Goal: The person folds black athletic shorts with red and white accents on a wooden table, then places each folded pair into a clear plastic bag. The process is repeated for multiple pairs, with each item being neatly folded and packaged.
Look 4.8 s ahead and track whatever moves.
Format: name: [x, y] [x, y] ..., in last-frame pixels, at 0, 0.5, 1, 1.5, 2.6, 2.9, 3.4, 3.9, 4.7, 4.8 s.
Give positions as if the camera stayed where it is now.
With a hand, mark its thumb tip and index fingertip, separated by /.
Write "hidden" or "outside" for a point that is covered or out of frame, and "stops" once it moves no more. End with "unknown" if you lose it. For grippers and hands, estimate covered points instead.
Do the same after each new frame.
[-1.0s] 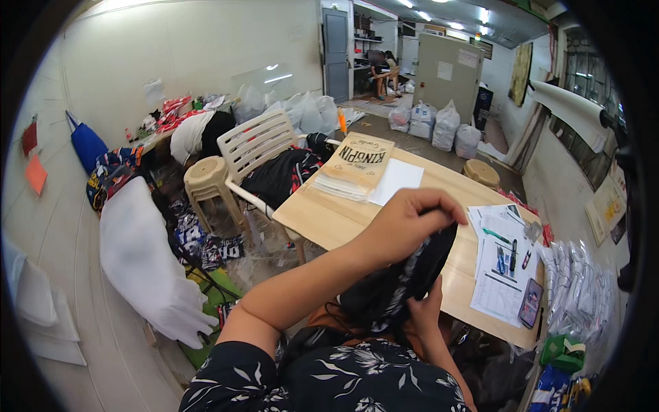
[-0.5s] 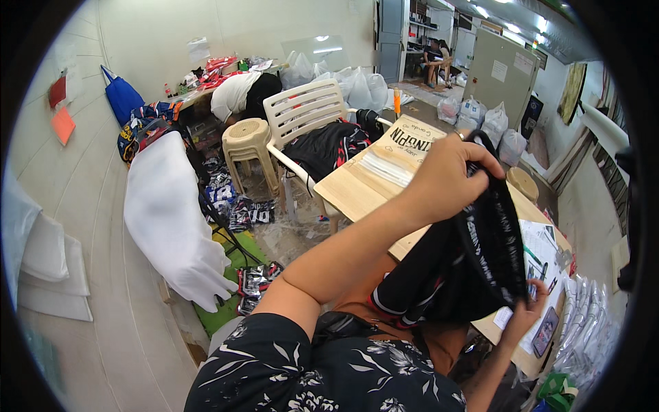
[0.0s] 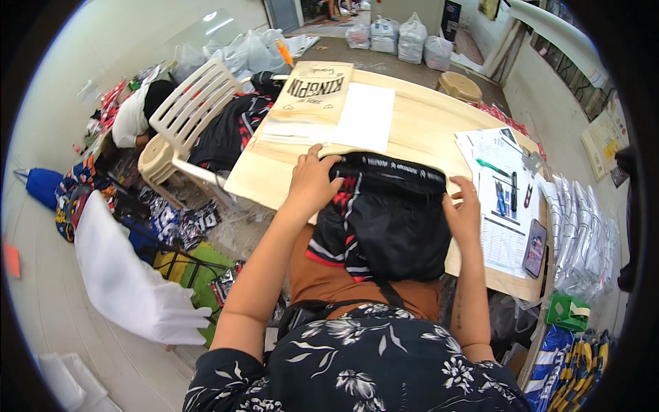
black athletic shorts with red and white accents: [383, 218] [386, 209] [393, 218] [424, 225] [473, 135] [422, 175] [404, 156] [404, 164] [405, 178] [405, 178]
left hand: [335, 179]/[335, 158] [399, 208]/[403, 189] [419, 228]/[420, 219] [428, 241]/[416, 221] [275, 110]/[270, 92] [352, 74]/[353, 52] [359, 220]/[369, 201] [339, 214]/[344, 211] [406, 216]/[403, 215] [404, 211]/[400, 213]
right hand: [449, 194]/[451, 180] [434, 207]/[433, 194] [405, 140]/[396, 152] [461, 251]/[467, 242] [570, 180]/[580, 146] [498, 116]/[506, 83] [479, 208]/[481, 201] [453, 234]/[452, 232] [415, 224]/[415, 208] [410, 220]/[410, 206]

